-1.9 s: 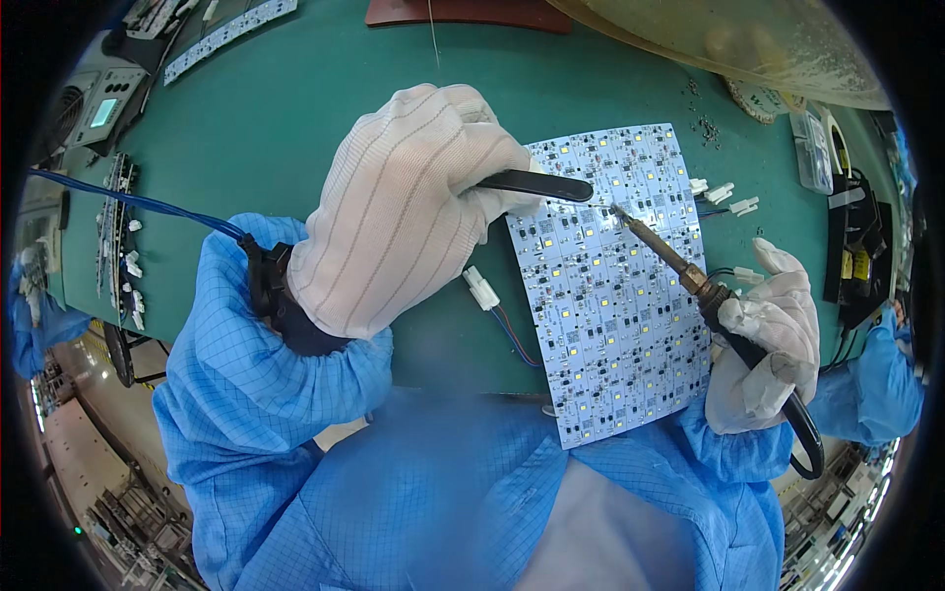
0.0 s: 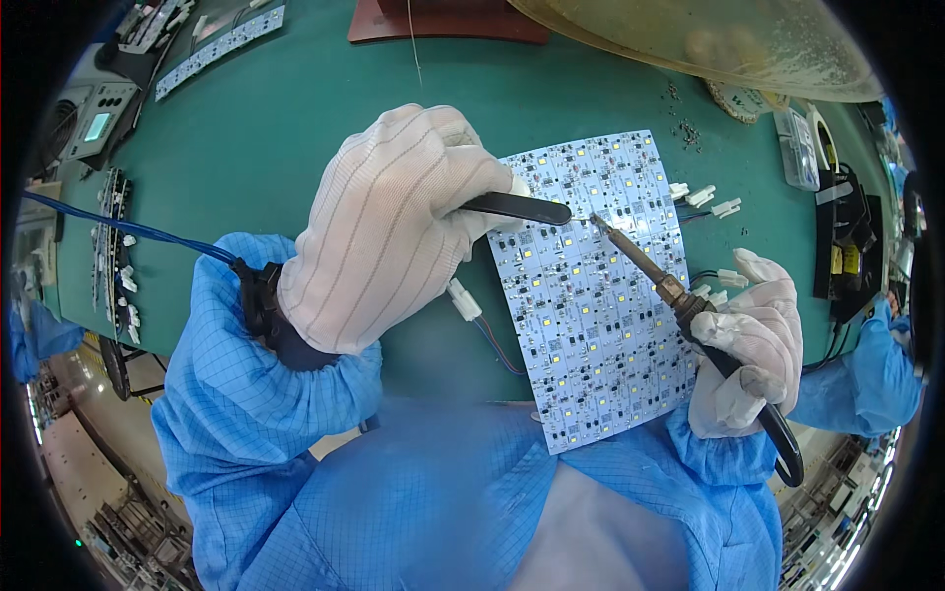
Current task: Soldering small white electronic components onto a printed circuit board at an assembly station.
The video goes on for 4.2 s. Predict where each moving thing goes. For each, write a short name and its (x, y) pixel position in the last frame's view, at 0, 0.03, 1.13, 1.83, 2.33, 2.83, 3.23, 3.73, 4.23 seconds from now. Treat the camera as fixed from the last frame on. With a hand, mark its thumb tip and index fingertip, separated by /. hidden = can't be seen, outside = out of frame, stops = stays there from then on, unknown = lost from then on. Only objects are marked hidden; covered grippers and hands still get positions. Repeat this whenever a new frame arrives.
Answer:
black tweezers: (501, 204) (499, 203) (504, 209) (505, 208) (500, 207) (509, 210) (515, 209) (513, 214) (523, 212)
right hand: (746, 395)/(704, 322) (743, 392)/(703, 320) (747, 392)/(703, 323) (757, 394)/(707, 330) (750, 383)/(707, 321) (709, 359)/(704, 319) (766, 392)/(702, 315) stops

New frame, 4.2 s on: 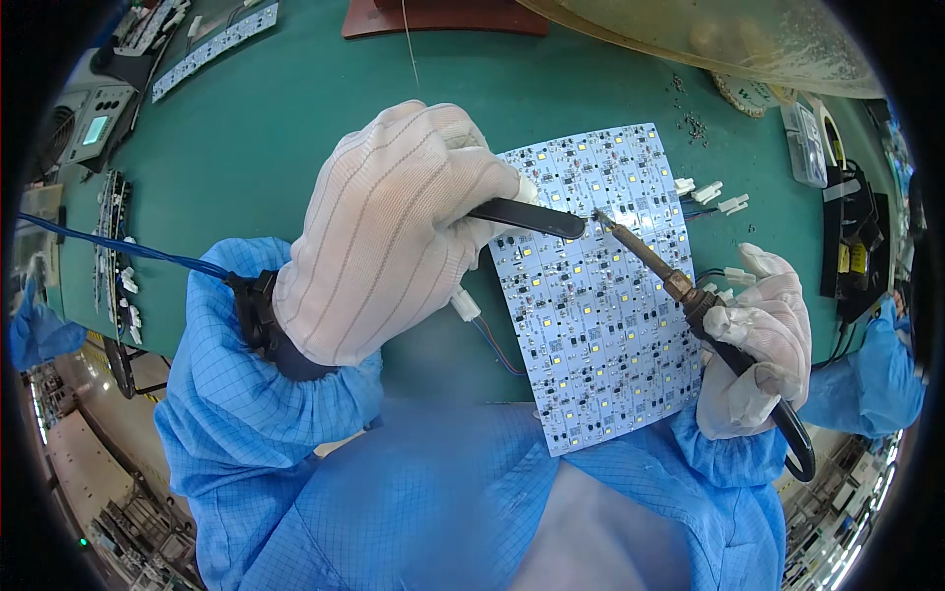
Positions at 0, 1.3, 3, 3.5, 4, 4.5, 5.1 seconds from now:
soldering iron: (697, 303) (716, 305) (840, 175) (735, 214) (720, 215) (744, 251) (724, 252)
black tweezers: (511, 211) (502, 214) (474, 191) (501, 215) (500, 222) stops
solder wire: (412, 62) (399, 68) (384, 64) (402, 71) stops
left hand: (482, 229)/(500, 193) (480, 229)/(497, 195) (475, 208)/(462, 182) (498, 223)/(490, 198) (487, 231)/(493, 205) (483, 235)/(498, 207) (479, 238)/(496, 207)
right hand: (762, 389)/(699, 313) (793, 409)/(728, 318) (844, 211)/(856, 190) (822, 172)/(760, 180) (797, 176)/(743, 162) (774, 327)/(767, 278) (741, 332)/(755, 291)

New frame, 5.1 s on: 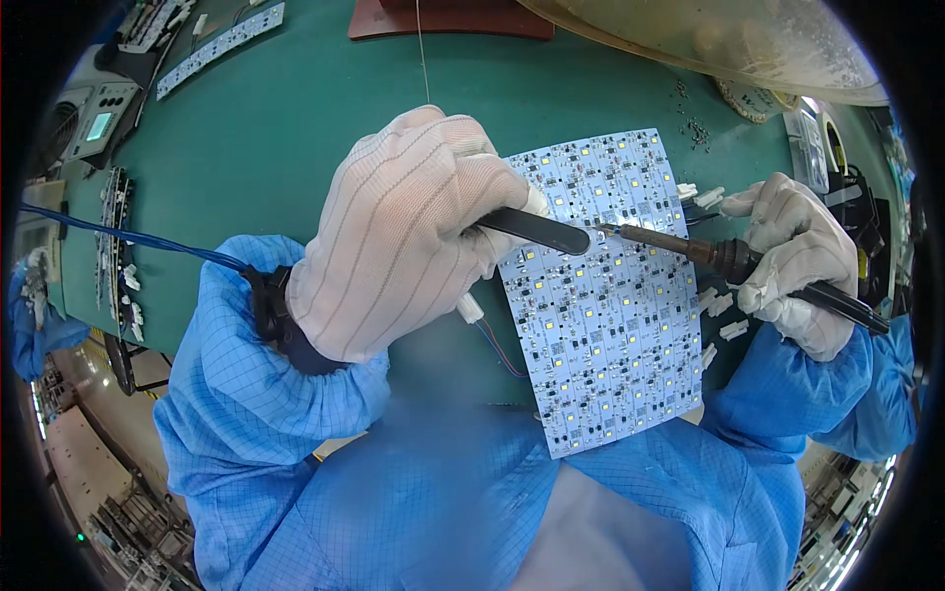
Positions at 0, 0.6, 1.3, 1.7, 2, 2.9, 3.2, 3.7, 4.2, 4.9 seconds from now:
soldering iron: (734, 260) (848, 233) (828, 300) (808, 264) (788, 259) (772, 272) (774, 263) (785, 246) (763, 260) (760, 267)
black tweezers: (520, 223) (494, 192) (406, 340) (543, 112) (499, 114) (556, 165) (547, 145) (498, 101) (533, 143) (546, 158)
solder wire: (424, 68) (416, 48) (400, 169) (472, 6) (450, 9) (487, 46) (470, 35) (428, 23) (460, 37) (470, 39)
left hand: (495, 233)/(514, 203) (519, 222)/(498, 183) (474, 325)/(465, 290) (576, 162)/(550, 135) (533, 147)/(512, 126) (580, 215)/(550, 176) (572, 192)/(555, 156) (551, 162)/(523, 131) (571, 195)/(547, 162) (573, 210)/(542, 170)
right hand: (748, 339)/(763, 299) (880, 243)/(853, 231) (861, 333)/(846, 286) (856, 316)/(819, 260) (847, 295)/(799, 247) (804, 282)/(798, 251) (806, 277)/(802, 239) (790, 266)/(825, 240) (822, 278)/(774, 237) (808, 275)/(784, 235)

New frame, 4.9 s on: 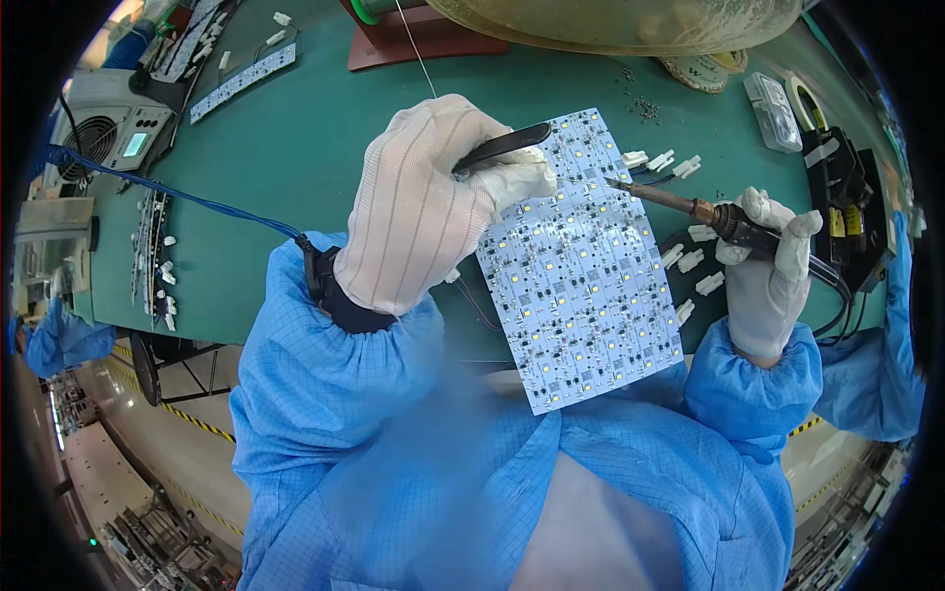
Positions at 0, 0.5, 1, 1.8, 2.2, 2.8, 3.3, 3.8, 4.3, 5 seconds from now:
soldering iron: (728, 223) (735, 212) (799, 231) (797, 261) (802, 267) (801, 270) (798, 270) (798, 269) (798, 271) (801, 250)
black tweezers: (496, 146) (452, 116) (285, 270) (665, 147) (664, 152) (662, 156) (663, 157) (664, 149) (675, 155) (505, 288)
solder wire: (422, 65) (421, 113) stops
left hand: (528, 187)/(492, 156) (475, 159)/(472, 123) (290, 259)/(303, 236) (681, 189)/(705, 164) (682, 199)/(713, 172) (679, 201)/(707, 170) (681, 200)/(711, 173) (682, 197)/(706, 169) (691, 196)/(717, 174) (565, 290)/(559, 260)
right hand: (778, 221)/(746, 188) (798, 225)/(747, 197) (853, 273)/(817, 222) (843, 308)/(807, 256) (847, 320)/(813, 269) (845, 324)/(811, 280) (845, 321)/(809, 275) (846, 324)/(811, 277) (846, 321)/(811, 276) (842, 294)/(822, 249)

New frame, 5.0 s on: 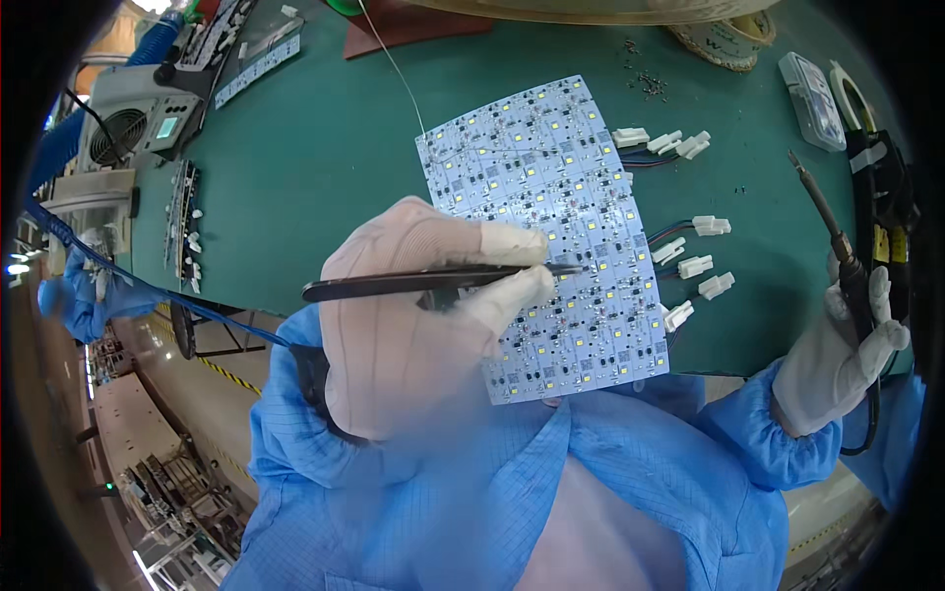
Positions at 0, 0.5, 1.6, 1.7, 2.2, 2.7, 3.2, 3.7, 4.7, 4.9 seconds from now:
black tweezers: (440, 278) (553, 261) (543, 260) (544, 260) (570, 216) (562, 207) (568, 201) (582, 193) (563, 287) (565, 292)
left hand: (515, 286)/(509, 250) (633, 275)/(632, 235) (626, 288)/(633, 245) (627, 291)/(634, 249) (641, 291)/(654, 231) (633, 291)/(647, 230) (634, 290)/(653, 227) (640, 281)/(657, 222) (639, 285)/(630, 236) (636, 287)/(629, 242)
right hand: (891, 340)/(875, 276) (886, 327)/(868, 261) (895, 340)/(862, 266) (896, 340)/(862, 266) (895, 342)/(860, 267) (899, 341)/(855, 260) (893, 344)/(862, 266) (895, 347)/(862, 269) (894, 345)/(861, 270) (891, 351)/(862, 278)

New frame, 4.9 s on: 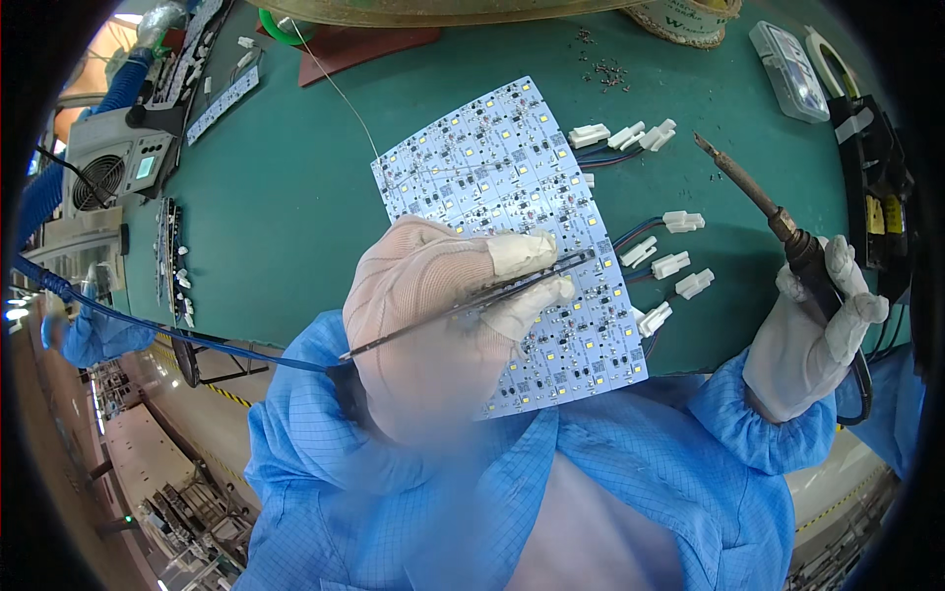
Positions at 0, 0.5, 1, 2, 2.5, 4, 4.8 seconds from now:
soldering iron: (800, 247) (799, 243) (839, 131) (788, 259) (728, 361) (706, 353) (696, 343)
black tweezers: (470, 303) (238, 366) (414, 162) (513, 214) (522, 216) (538, 212) (551, 220)
solder wire: (359, 118) (359, 118) (327, 102) (370, 91) (381, 93) (390, 98) (394, 99)
left hand: (548, 289)/(526, 248) (296, 309)/(367, 260) (433, 192)/(431, 144) (502, 215)/(508, 194) (504, 218)/(520, 197) (530, 231)/(522, 201) (532, 232)/(530, 205)
right hand: (870, 328)/(830, 250) (855, 302)/(846, 238) (853, 178)/(845, 127) (836, 361)/(809, 270) (792, 459)/(726, 383) (769, 448)/(716, 371) (770, 452)/(710, 360)

